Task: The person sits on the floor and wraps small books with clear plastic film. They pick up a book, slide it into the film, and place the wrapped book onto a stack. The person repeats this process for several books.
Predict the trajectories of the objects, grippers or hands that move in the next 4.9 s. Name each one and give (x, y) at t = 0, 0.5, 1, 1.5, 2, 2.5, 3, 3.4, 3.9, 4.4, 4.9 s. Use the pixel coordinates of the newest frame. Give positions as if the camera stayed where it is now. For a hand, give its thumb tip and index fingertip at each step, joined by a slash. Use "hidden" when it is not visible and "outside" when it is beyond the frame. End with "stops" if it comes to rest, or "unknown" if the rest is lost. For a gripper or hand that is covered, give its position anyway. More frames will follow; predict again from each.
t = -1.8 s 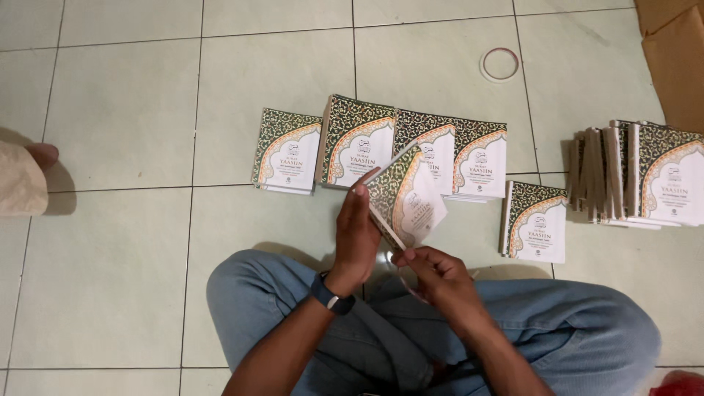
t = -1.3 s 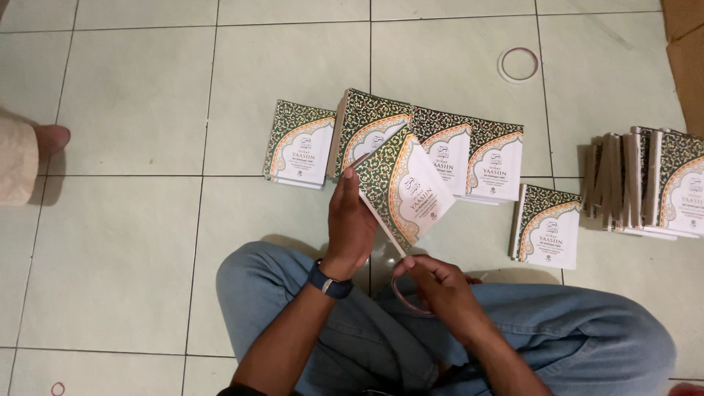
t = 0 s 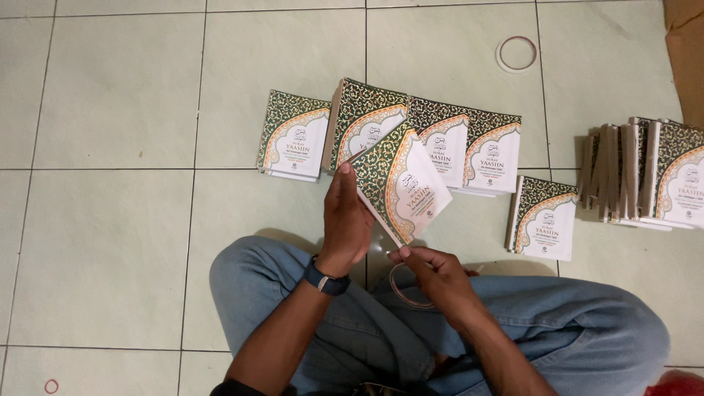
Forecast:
green and white Yaasiin booklet: (400, 184) (404, 184) (429, 176) (410, 176) (438, 184) (567, 228) (563, 234) stops
green and white Yaasiin booklet: (294, 133) (294, 133) (294, 133) (294, 133) (294, 133) (294, 133) (294, 133) (300, 136) (296, 131) (262, 114) (456, 217)
thin roll of tape: (411, 284) (416, 275) (436, 269) (438, 261) hidden hidden hidden hidden hidden (400, 272) (446, 285)
left hand: (344, 175)/(369, 171) (369, 176)/(371, 192) (438, 242)/(428, 208) (435, 233)/(406, 196) (456, 237)/(432, 197) (572, 267)/(516, 225) (278, 111)/(254, 105) (296, 141)/(267, 117) (283, 129)/(269, 117) (224, 137)/(217, 121) (423, 236)/(433, 223)
right hand: (405, 256)/(391, 264) (415, 256)/(415, 259) (434, 246)/(434, 258) (432, 244)/(429, 242) (418, 259)/(412, 256) (383, 257)/(378, 249) (393, 274)/(386, 271) (391, 276)/(378, 269) (391, 276)/(388, 270) (392, 279)/(384, 281) (433, 249)/(430, 250)

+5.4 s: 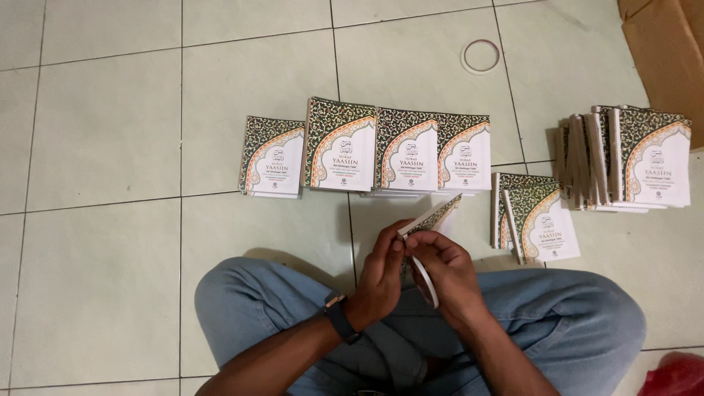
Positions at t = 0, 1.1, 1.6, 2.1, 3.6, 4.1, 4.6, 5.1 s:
green and white Yaasiin booklet: (431, 220) (431, 222) (420, 222) (400, 210) (362, 191) (363, 195) (360, 190) (369, 196)
thin roll of tape: (424, 282) (423, 280) (408, 290) (403, 290) (389, 295) (388, 291) (380, 308) (386, 296)
left hand: (398, 248)/(413, 225) (404, 256)/(410, 224) (395, 239)/(403, 222) (376, 222)/(380, 204) (306, 197)/(316, 182) (308, 196)/(320, 182) (313, 194)/(323, 180) (307, 195)/(320, 181)
right hand: (412, 248)/(411, 247) (413, 248)/(402, 249) (406, 255)/(396, 246) (397, 266)/(388, 246) (384, 271)/(372, 289) (381, 268)/(374, 290) (383, 287)/(380, 317) (380, 273)/(376, 297)

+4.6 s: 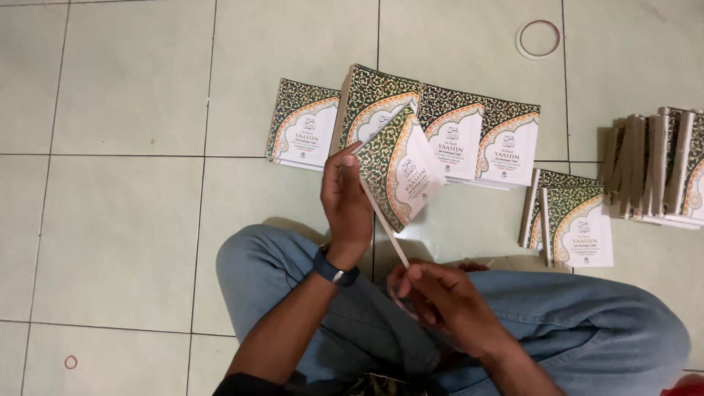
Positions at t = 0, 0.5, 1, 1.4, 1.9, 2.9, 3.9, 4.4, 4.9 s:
green and white Yaasiin booklet: (400, 168) (408, 177) (403, 176) (404, 178) (399, 179) (418, 175) (426, 156) (423, 160) (419, 151)
thin roll of tape: (406, 294) (409, 281) (412, 280) (411, 280) (409, 277) (426, 267) (461, 248) (463, 249) (490, 233)
left hand: (349, 167)/(359, 154) (341, 168)/(356, 154) (341, 167)/(355, 153) (339, 166)/(350, 153) (335, 169)/(346, 159) (382, 179)/(367, 152) (441, 228)/(417, 189) (439, 228)/(404, 182) (440, 223)/(403, 177)
right hand: (412, 274)/(405, 303) (407, 258)/(399, 282) (408, 257)/(400, 281) (405, 255)/(393, 275) (402, 255)/(390, 269) (417, 249)/(414, 255) (436, 236)/(431, 235) (441, 236)/(437, 236) (441, 228)/(446, 230)

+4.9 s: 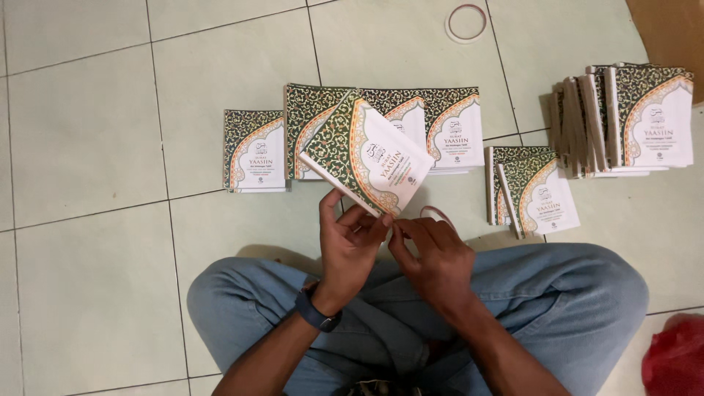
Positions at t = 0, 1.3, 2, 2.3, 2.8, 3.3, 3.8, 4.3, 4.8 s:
green and white Yaasiin booklet: (367, 156) (541, 194) stops
green and white Yaasiin booklet: (254, 150) (254, 150) (249, 153) (195, 144) (271, 191) (405, 208) (418, 204) (421, 207) (423, 208)
thin roll of tape: (439, 225) hidden hidden hidden hidden (402, 272) (411, 272) stops
left hand: (391, 224)/(350, 187) (475, 231)/(471, 208) (238, 140)/(235, 142) (173, 137)/(159, 147) (244, 213)/(232, 209) (366, 230)/(377, 224) (385, 243)/(394, 236) (391, 246)/(401, 234) (396, 247)/(403, 241)
right hand: (393, 229)/(397, 230) (364, 281)/(363, 268) (368, 280)/(375, 283) (358, 283)/(361, 283) (371, 322)/(365, 309) (399, 244)/(398, 249) (401, 241)/(401, 244) (404, 243)/(405, 244) (403, 243)/(406, 248)

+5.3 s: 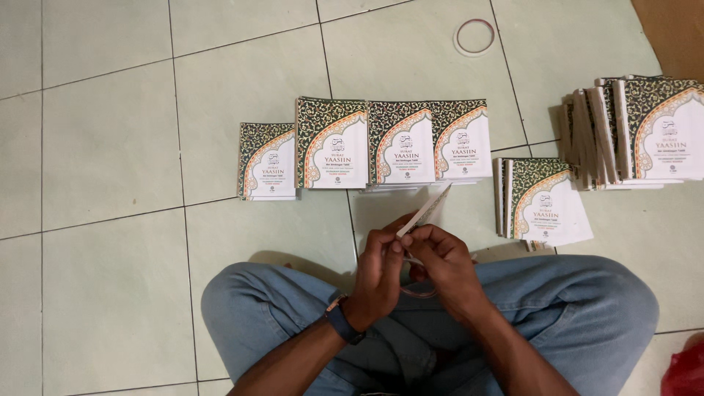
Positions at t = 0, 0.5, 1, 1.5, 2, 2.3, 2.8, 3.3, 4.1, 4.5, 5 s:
green and white Yaasiin booklet: (427, 212) (426, 214) (400, 204) (380, 200) (367, 200) (363, 205) (359, 205) (350, 199) stops
thin roll of tape: (418, 276) (418, 276) (408, 279) (398, 289) (391, 291) (380, 295) (384, 304) (387, 303) (385, 300) (386, 298) (381, 289)
left hand: (398, 251)/(407, 240) (396, 243)/(399, 243) (382, 230)/(385, 236) (359, 230)/(363, 223) (331, 222)/(337, 224) (319, 214)/(330, 213) (311, 209)/(321, 211) (296, 205)/(307, 206) (295, 205)/(305, 207) (294, 205)/(306, 207) (285, 203)/(300, 197)
right hand: (408, 245)/(409, 251) (411, 241)/(400, 246) (399, 250)/(391, 235) (394, 263)/(386, 230) (385, 268)/(374, 281) (376, 272)/(367, 292) (376, 275)/(367, 302) (375, 271)/(363, 297) (373, 268)/(361, 292) (373, 268)/(360, 291) (372, 268)/(370, 276)

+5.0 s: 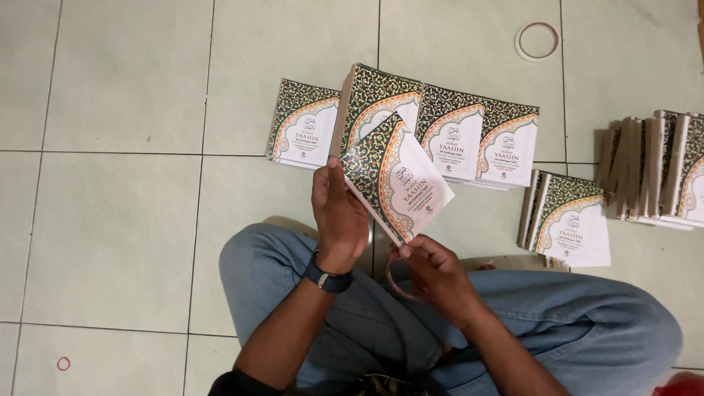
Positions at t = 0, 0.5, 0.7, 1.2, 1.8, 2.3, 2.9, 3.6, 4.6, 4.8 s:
green and white Yaasiin booklet: (397, 177) (420, 172) (439, 168) (437, 157) (427, 151) (433, 152) (617, 222) (591, 227) stops
green and white Yaasiin booklet: (303, 122) (303, 122) (303, 122) (303, 122) (303, 122) (303, 122) (303, 122) (305, 125) (356, 133) (412, 183)
thin roll of tape: (409, 277) (435, 259) (449, 250) (466, 251) (469, 246) (497, 232) hidden hidden (426, 255) (417, 256)
left hand: (331, 171)/(345, 168) (389, 181)/(365, 170) (433, 213)/(408, 183) (454, 236)/(431, 193) (450, 230)/(426, 194) (451, 233)/(426, 195) (589, 266)/(540, 210) (312, 130)/(273, 108) (341, 162)/(316, 150) (386, 186)/(368, 168)
right hand: (404, 254)/(399, 262) (424, 251)/(424, 250) (439, 241)/(438, 249) (446, 237)/(444, 244) (446, 232)/(444, 233) (482, 227)/(475, 219) (422, 254)/(419, 236) (394, 268)/(397, 272) (415, 264)/(417, 234) (427, 256)/(427, 253)

